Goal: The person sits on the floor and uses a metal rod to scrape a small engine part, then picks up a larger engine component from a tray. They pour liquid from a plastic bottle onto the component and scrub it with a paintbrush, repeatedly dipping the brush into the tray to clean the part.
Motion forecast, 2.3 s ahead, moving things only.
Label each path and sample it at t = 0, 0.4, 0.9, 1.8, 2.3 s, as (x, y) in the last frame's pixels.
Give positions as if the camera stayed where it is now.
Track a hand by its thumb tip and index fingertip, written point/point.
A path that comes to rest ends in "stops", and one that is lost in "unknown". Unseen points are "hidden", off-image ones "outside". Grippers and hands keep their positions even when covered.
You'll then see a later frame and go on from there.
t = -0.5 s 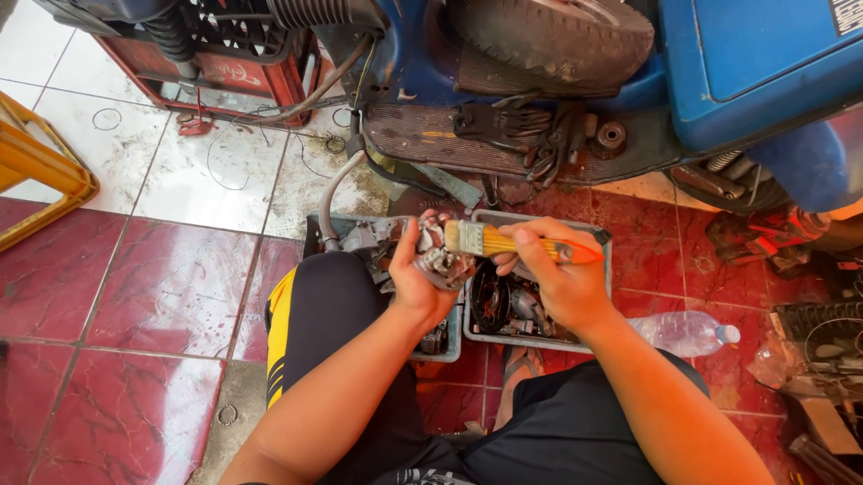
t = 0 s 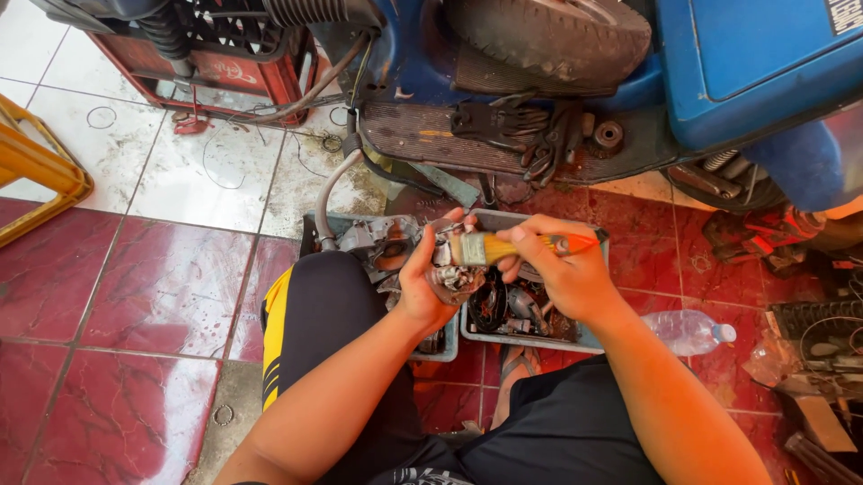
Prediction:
yellow and orange paintbrush: (510, 247) (518, 242) (518, 262) (543, 245) (545, 249)
left hand: (426, 229)/(459, 210) (425, 228)/(452, 211) (427, 228)/(428, 218) (442, 235)/(453, 205) (463, 257)/(483, 211)
right hand: (513, 232)/(499, 244) (519, 235)/(501, 238) (514, 264)/(507, 257) (538, 243)/(533, 236) (548, 237)/(542, 256)

